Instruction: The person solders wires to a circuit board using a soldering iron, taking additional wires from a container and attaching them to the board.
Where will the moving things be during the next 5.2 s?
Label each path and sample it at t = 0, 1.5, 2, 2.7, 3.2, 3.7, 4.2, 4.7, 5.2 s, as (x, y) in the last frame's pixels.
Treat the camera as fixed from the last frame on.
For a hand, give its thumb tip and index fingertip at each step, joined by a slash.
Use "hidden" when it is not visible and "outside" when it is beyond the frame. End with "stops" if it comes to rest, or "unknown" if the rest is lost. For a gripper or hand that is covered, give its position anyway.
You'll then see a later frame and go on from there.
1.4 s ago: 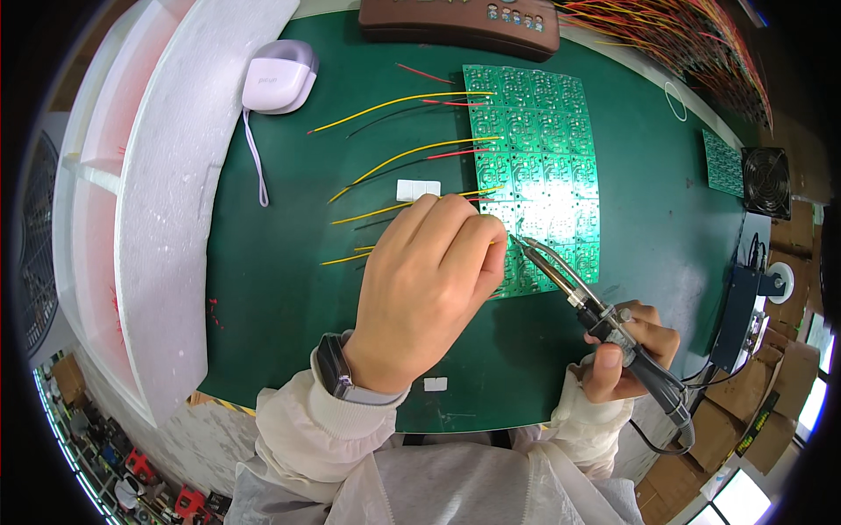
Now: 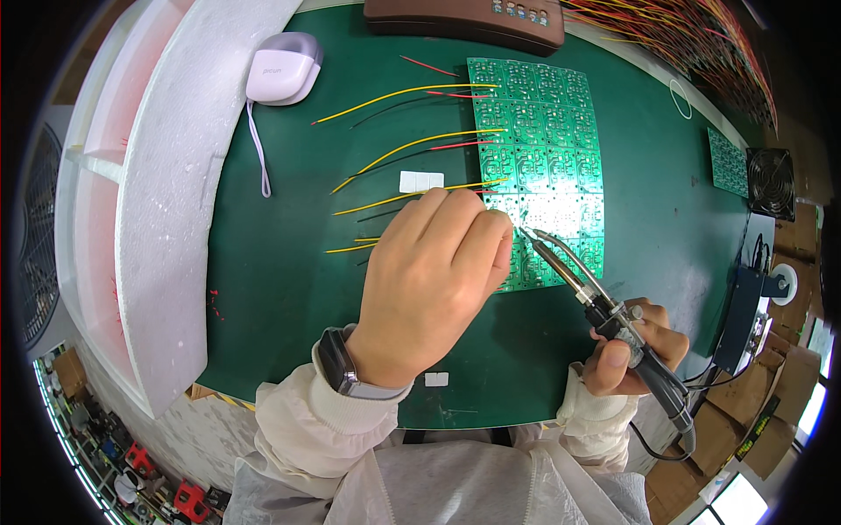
soldering iron: (612, 323) (609, 323) (608, 324) (615, 326) (622, 328) (624, 338) (612, 346) stops
yellow wire: hidden hidden hidden (362, 253) (412, 240) stops
yellow wire: hidden hidden hidden (365, 246) (369, 274) (374, 304) stops
right hand: (597, 351)/(641, 327) (591, 352)/(637, 325) (588, 353)/(636, 328) (608, 359)/(644, 331) (623, 365)/(650, 336) (645, 370)/(648, 335) (626, 376)/(636, 344) (615, 375)/(631, 345) (624, 371)/(635, 342)

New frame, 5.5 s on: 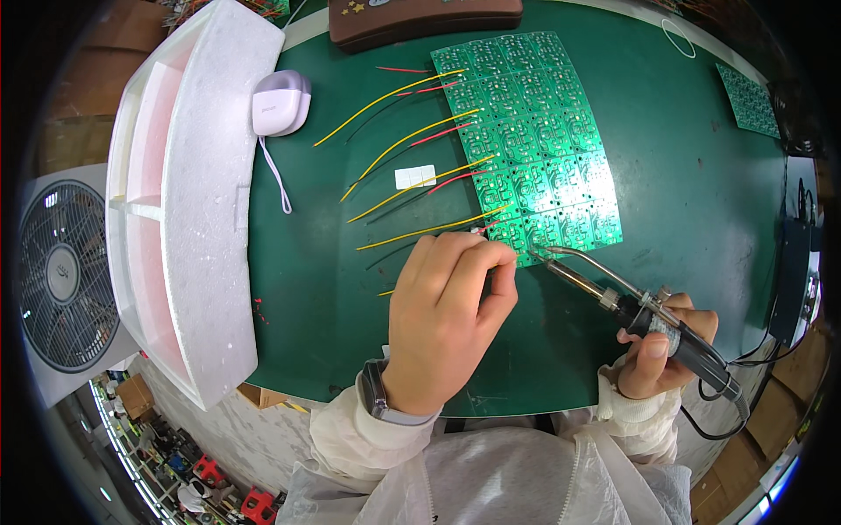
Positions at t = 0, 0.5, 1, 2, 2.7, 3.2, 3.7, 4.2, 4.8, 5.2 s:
soldering iron: (637, 315) (637, 313) (635, 314) (627, 320) (626, 325) (620, 334) (613, 342) (611, 346) (617, 343) (670, 307)
yellow wire: (389, 293) (393, 288) (397, 290) (395, 290) (375, 282) (374, 284) (371, 286) (363, 293) (367, 291) (361, 292)
right hand: (648, 346)/(666, 313) (657, 337)/(666, 316) (643, 341)/(664, 315) (631, 357)/(660, 320) (628, 359)/(657, 327) (610, 375)/(654, 338) (600, 377)/(644, 343) (599, 379)/(639, 350) (601, 389)/(649, 358) (655, 359)/(692, 326)

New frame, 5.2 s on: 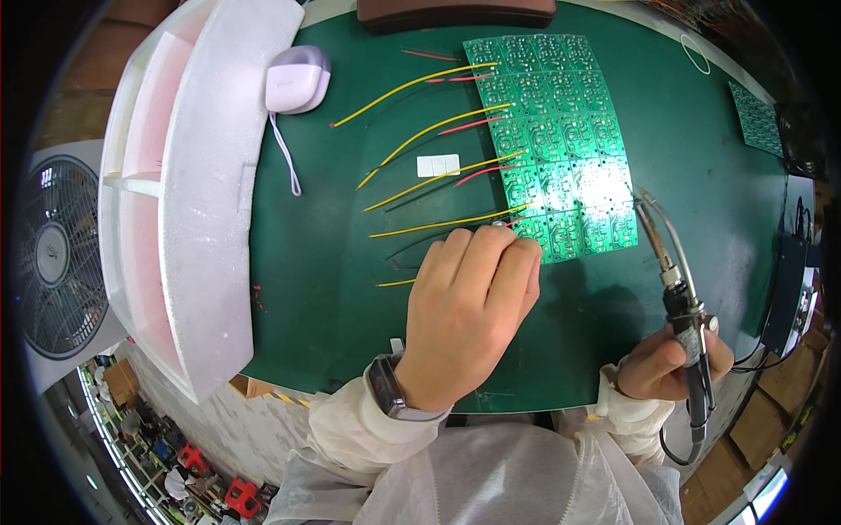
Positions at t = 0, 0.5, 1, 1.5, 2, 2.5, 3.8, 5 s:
soldering iron: (682, 308) (696, 278) (682, 242) (684, 238) (683, 235) (681, 243) (694, 240) (704, 248)
yellow wire: (405, 282) (400, 310) (456, 365) stops
left hand: (514, 262)/(526, 250) (523, 261)/(522, 243) (485, 305)/(478, 290) (192, 89)/(189, 79) (234, 77)/(227, 75) (227, 73)/(224, 75) (519, 98)/(507, 93) (509, 96)/(505, 97)
right hand: (669, 358)/(701, 328) (689, 311)/(713, 293) (681, 263)/(701, 248) (677, 253)/(694, 236) (675, 250)/(695, 234) (676, 255)/(692, 240) (699, 255)/(701, 242) (711, 267)/(711, 248)

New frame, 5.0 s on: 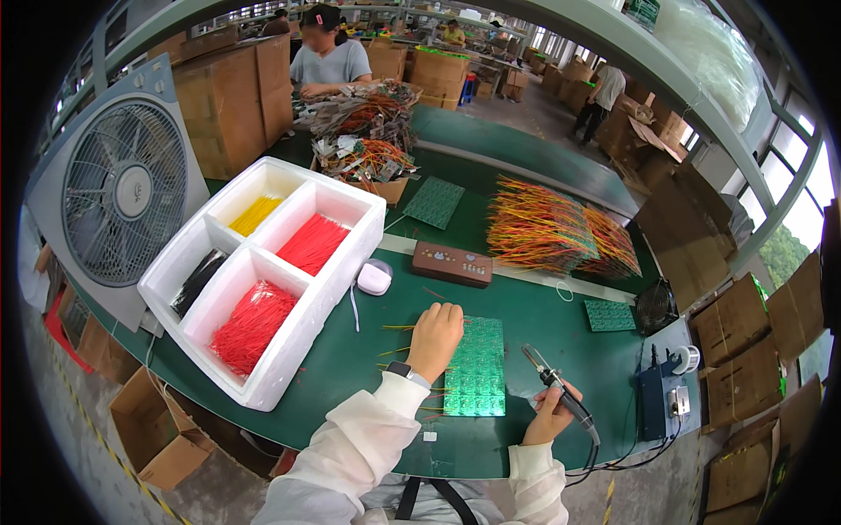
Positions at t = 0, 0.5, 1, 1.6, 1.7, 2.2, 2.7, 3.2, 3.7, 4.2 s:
soldering iron: (553, 382) (557, 380) (538, 343) (546, 344) (547, 347) (539, 362) (529, 367) stops
green circuit board panel: (474, 365) (474, 365) (474, 365) (483, 377) (484, 380) (485, 387) stops
red wire: (467, 319) (467, 319) (462, 321) (464, 326) (465, 327) (467, 332) (471, 341) stops
left hand: (458, 321)/(457, 320) (461, 323)/(459, 321) (454, 327)/(454, 322) (460, 336)/(461, 333) (461, 337)/(462, 335) (462, 342)/(461, 337) stops
right hand: (558, 388)/(559, 382) (560, 383)/(563, 380) (535, 345)/(543, 342) (548, 349)/(555, 346) (550, 351)/(555, 347) (539, 363)/(549, 358) (532, 369)/(542, 366) stops

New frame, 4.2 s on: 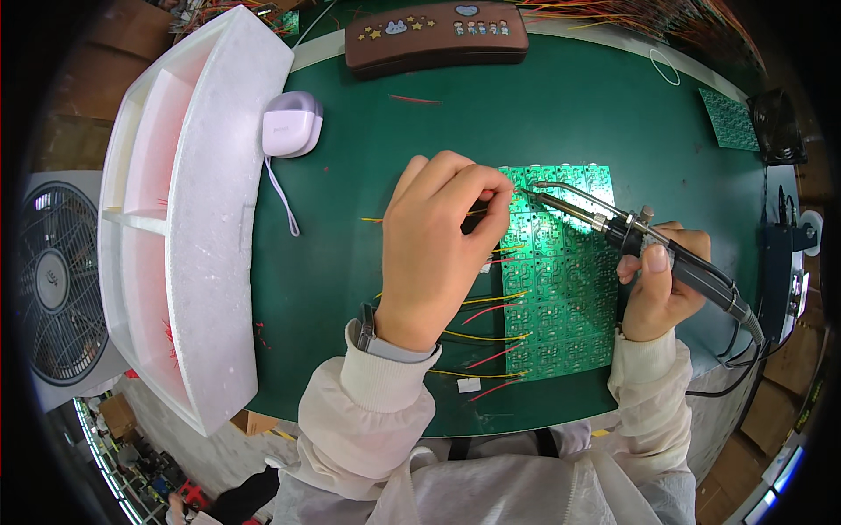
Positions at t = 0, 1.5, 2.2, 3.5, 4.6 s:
soldering iron: (633, 239) (622, 255) (621, 254) (673, 206) (650, 212)
red wire: (515, 189) (383, 225) (388, 223) (420, 222) (420, 222)
left hand: (494, 199)/(498, 192) (497, 202)/(502, 192) (500, 202)/(503, 190) (481, 199)/(485, 177) (200, 110)/(198, 113)
right hand: (652, 243)/(656, 242) (623, 280)/(657, 251) (624, 280)/(657, 251) (682, 222)/(690, 212) (647, 227)/(668, 214)

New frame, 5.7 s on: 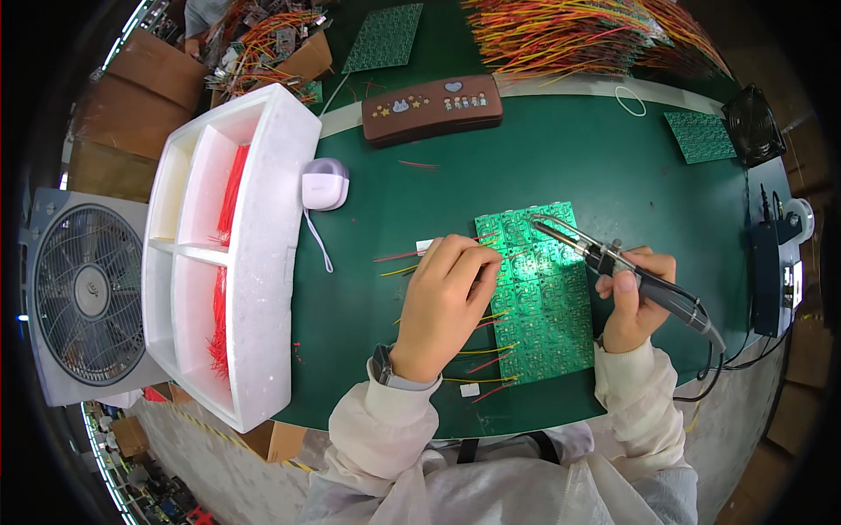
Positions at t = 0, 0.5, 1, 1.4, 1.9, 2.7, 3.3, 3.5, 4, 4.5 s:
soldering iron: (607, 262) (610, 289) (606, 295) (605, 296) (605, 296) (600, 298) (594, 307) (593, 307) (589, 316) (594, 309)
red wire: (507, 257) (472, 285) (481, 274) (479, 277) (484, 272) stops
right hand: (617, 273)/(630, 259) (636, 299)/(638, 286) (627, 299)/(632, 293) (627, 299)/(632, 294) (626, 300)/(631, 293) (613, 310)/(621, 298) (603, 327)/(623, 301) (596, 331)/(620, 305) (591, 344)/(618, 312) (598, 327)/(621, 304)

